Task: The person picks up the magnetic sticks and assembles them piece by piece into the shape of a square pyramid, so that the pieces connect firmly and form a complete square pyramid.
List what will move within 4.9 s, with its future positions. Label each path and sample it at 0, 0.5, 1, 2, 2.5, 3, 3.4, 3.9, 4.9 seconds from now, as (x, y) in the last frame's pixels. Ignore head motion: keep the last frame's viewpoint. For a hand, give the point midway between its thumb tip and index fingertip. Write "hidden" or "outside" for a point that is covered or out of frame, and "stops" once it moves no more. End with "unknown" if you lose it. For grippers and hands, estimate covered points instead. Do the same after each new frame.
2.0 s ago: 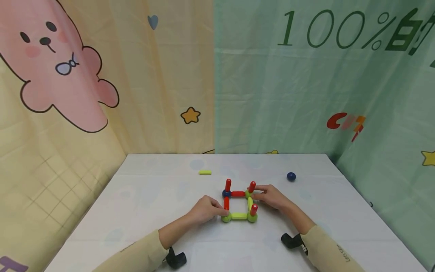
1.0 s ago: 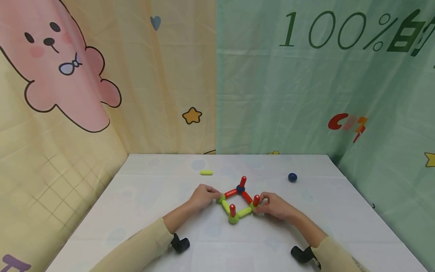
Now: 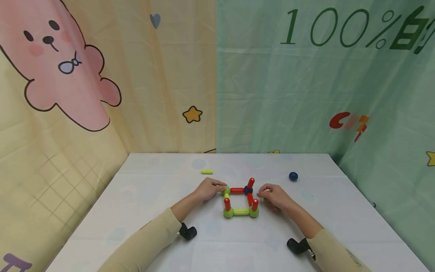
lime green magnetic stick: (207, 172) (207, 172) (207, 172) (207, 171) (208, 171) (208, 172) (209, 173) (211, 173) (221, 179)
left hand: (225, 189) (226, 188) (220, 180) (210, 171) (208, 172) (208, 174) (210, 174) (212, 174) (221, 178)
right hand: (256, 196) (250, 191) stops

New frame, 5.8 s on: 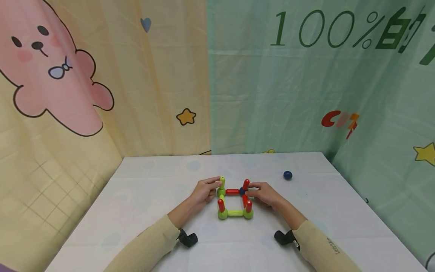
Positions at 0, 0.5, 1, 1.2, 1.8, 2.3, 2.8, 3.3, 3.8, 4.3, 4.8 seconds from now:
left hand: (221, 181) (220, 183) (214, 195) (216, 202) (224, 203) (226, 202) (227, 202) (223, 198) (221, 185) (225, 186) (227, 189)
right hand: (244, 192) (244, 192) (250, 204) (248, 207) (247, 207) (243, 205) (241, 203) (248, 196) (245, 186) (245, 185) (241, 190)

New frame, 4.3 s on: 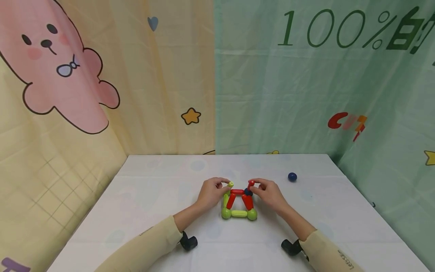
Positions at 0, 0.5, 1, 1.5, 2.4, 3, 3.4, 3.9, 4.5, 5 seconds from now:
left hand: (229, 187) (231, 190) (231, 191) (231, 189) (223, 210) (225, 212) stops
right hand: (249, 186) (245, 190) (243, 192) (242, 192) (259, 187) (276, 177) (286, 174) (291, 172) (292, 177) (290, 177)

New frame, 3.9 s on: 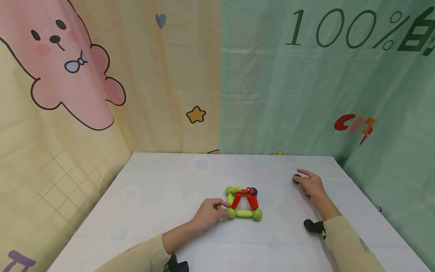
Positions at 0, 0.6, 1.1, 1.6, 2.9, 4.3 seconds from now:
dark blue magnetic ball: (297, 178) (297, 179) (295, 179) (285, 179) (251, 185) (245, 190)
right hand: (296, 173) (297, 178) (294, 178) (285, 179) (249, 186) (243, 192)

